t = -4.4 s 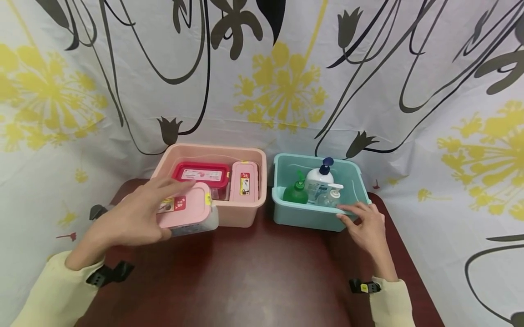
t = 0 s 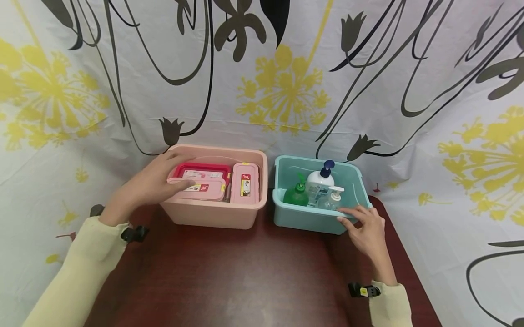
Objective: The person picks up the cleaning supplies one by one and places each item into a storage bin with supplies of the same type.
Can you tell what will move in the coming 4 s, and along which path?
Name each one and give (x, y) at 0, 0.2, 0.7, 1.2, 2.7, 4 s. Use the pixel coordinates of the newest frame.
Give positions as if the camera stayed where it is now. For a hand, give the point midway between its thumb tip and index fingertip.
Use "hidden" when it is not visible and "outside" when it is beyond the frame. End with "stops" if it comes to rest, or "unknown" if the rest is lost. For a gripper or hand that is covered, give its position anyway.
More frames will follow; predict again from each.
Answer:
clear bottle with black pump: (105, 220) (105, 220) (105, 220) (105, 220) (105, 220) (112, 230)
left hand: (199, 171) (196, 171) (187, 171) (175, 173) (118, 191) (108, 217)

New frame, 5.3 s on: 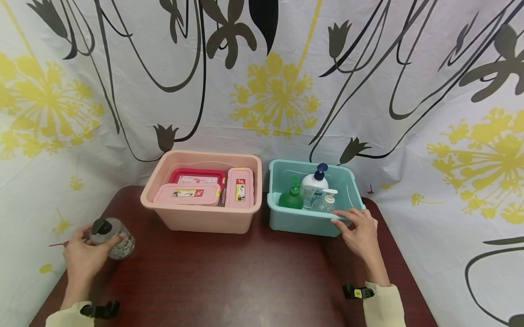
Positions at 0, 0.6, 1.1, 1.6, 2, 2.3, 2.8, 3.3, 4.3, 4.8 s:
clear bottle with black pump: (112, 238) (125, 238) (137, 238) (152, 239) (163, 237) (171, 238) (184, 240) (195, 240) (219, 242) (228, 241)
left hand: (109, 228) (122, 229) (137, 230) (154, 230) (165, 229) (174, 228) (188, 230) (201, 232) (226, 235) (236, 233)

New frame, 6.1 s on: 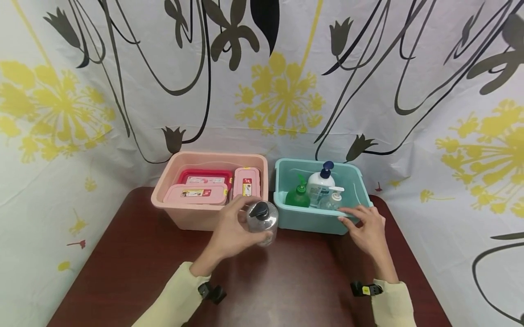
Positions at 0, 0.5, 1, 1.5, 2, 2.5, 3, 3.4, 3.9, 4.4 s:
clear bottle with black pump: (262, 222) (269, 211) (278, 198) (283, 187) (289, 180) (295, 179) (297, 180) (295, 183) (290, 199) (290, 199)
left hand: (271, 216) (277, 205) (286, 191) (292, 179) (298, 171) (305, 169) (307, 169) (306, 170) (297, 171) (291, 174)

